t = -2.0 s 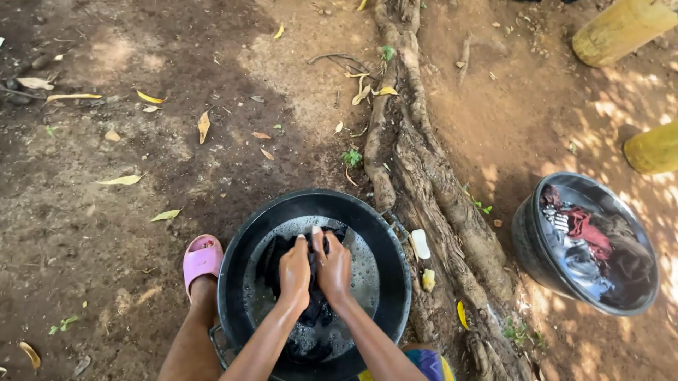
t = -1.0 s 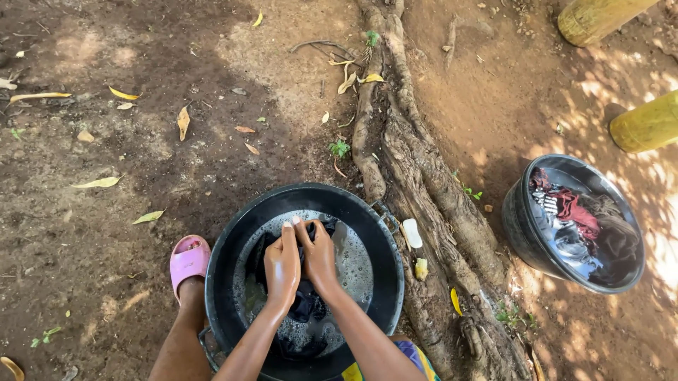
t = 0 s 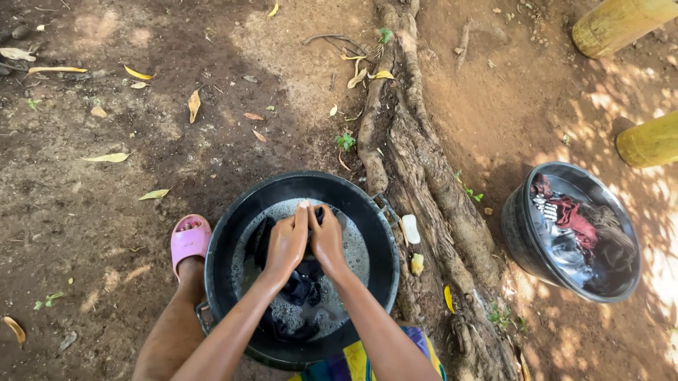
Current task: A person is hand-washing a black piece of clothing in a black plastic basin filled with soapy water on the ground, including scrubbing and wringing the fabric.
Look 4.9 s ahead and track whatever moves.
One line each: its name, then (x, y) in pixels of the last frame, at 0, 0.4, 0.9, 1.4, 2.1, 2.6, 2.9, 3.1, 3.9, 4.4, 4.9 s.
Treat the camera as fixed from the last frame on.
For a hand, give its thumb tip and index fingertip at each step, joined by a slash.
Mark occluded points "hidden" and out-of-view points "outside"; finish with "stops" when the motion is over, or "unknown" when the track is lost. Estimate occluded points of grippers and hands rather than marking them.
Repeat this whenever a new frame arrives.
black garment: (296, 269) (309, 266) (311, 256) (310, 263) (282, 267) (293, 259) (286, 271) (290, 272) (301, 269) (327, 280) (291, 284)
left hand: (303, 209)/(313, 239) (305, 214)/(308, 226) (314, 262)/(290, 247) (288, 250)/(278, 238) (284, 238)/(296, 252) (281, 251)/(292, 271) (295, 254)/(312, 267) (285, 245)/(299, 252) (302, 253)/(316, 258) (288, 249)/(300, 252) (325, 264)/(324, 272)
right hand: (308, 204)/(305, 219) (313, 193)/(311, 213) (312, 190)/(309, 208) (312, 201)/(310, 211) (292, 254)/(293, 267) (284, 276)/(291, 291) (312, 241)/(314, 244) (287, 296)/(292, 250) (336, 305)/(347, 295) (355, 250)/(357, 254) (302, 300)/(312, 281)

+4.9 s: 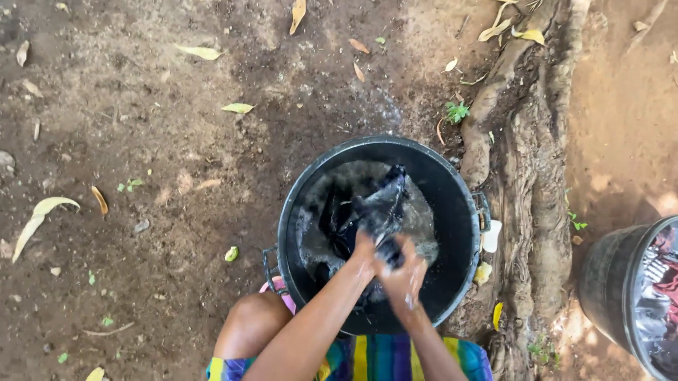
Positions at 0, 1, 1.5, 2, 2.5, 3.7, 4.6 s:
black garment: (371, 222) (373, 218) (367, 220) (375, 220) (394, 223) (373, 224) (394, 215)
left hand: (414, 216)/(404, 220) (389, 182)/(394, 196) (374, 199)/(378, 205) (357, 164)/(360, 178) (392, 167)/(398, 182) (388, 187)/(387, 210) (388, 171)/(393, 196)
right hand: (381, 245)/(399, 231) (399, 206)/(404, 191) (386, 218)/(384, 239) (416, 226)/(426, 186) (439, 207)/(430, 199) (406, 204)/(400, 234) (491, 317)/(511, 316)

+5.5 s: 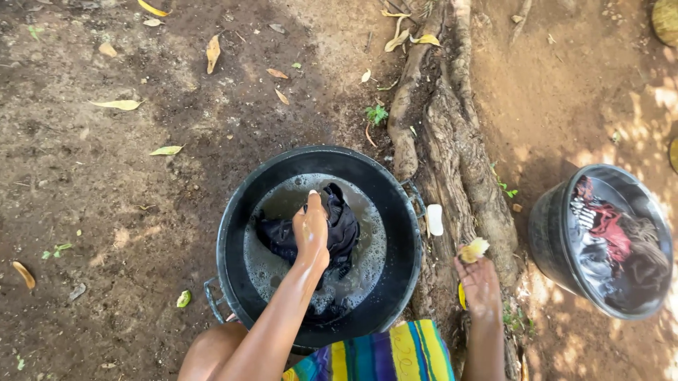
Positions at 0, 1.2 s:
piece of yellow corn cob: (472, 250) outside
right hand: (472, 257)/(468, 253) outside/(434, 312)

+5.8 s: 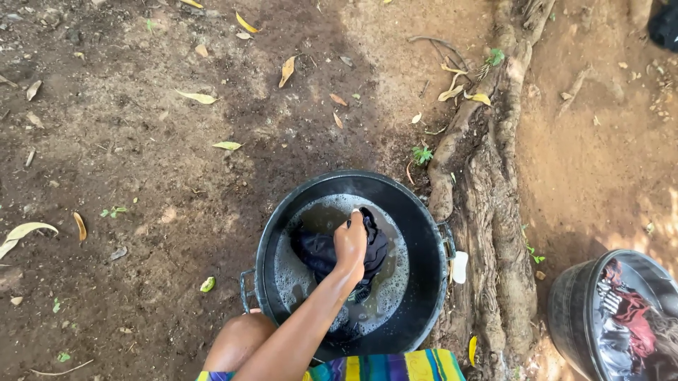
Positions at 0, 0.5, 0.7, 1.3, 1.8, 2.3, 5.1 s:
piece of yellow corn cob: hidden hidden hidden (448, 307) (461, 298) (460, 302) hidden

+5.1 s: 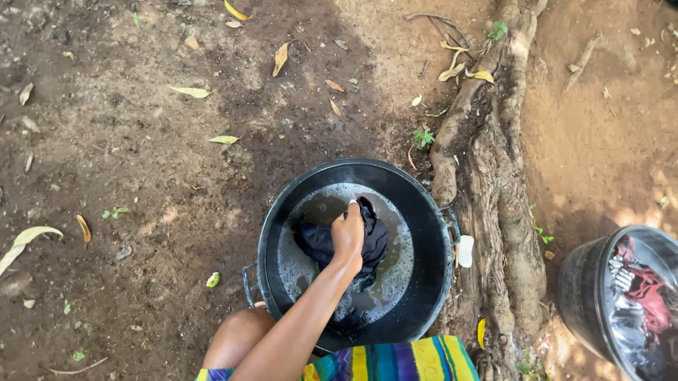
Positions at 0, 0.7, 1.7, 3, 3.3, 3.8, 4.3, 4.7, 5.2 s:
black garment: (343, 241) (354, 253) (354, 252) (342, 257) (350, 264) (341, 256) (339, 262) (339, 268) (349, 268)
left hand: (351, 205)/(366, 220) (368, 203)/(362, 219) (338, 198)/(360, 224) (358, 192)/(353, 224) (380, 249)/(361, 221) (349, 197)/(355, 226) (358, 230)/(371, 247) (360, 228)/(371, 246) (345, 197)/(344, 229)

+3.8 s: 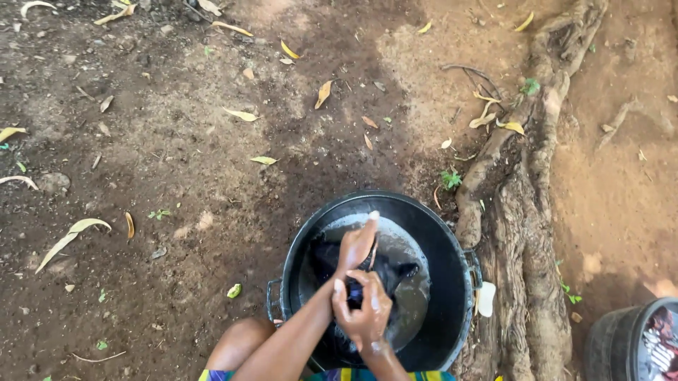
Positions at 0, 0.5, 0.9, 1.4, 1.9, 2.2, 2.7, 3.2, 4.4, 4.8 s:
black garment: (358, 275) (355, 281) (354, 287) (365, 288) (366, 281) (379, 271) (371, 290) (366, 282) (350, 278) (360, 271)
left hand: (372, 222)/(375, 250) (378, 254)/(388, 272) (379, 252)/(388, 272) (370, 220)/(365, 249) (351, 205)/(345, 234) (369, 220)/(367, 217) (405, 266)/(388, 256) (395, 242)/(382, 258) (380, 247)/(382, 275) (376, 244)/(371, 271)
right hand: (352, 280)/(353, 271) (395, 259)/(387, 277) (403, 250)/(394, 265) (386, 283)/(391, 267) (407, 280)/(421, 283) (422, 251)/(424, 255) (411, 255)/(406, 266) (403, 268)/(420, 267) (389, 266)/(383, 278) (377, 275)/(373, 286)

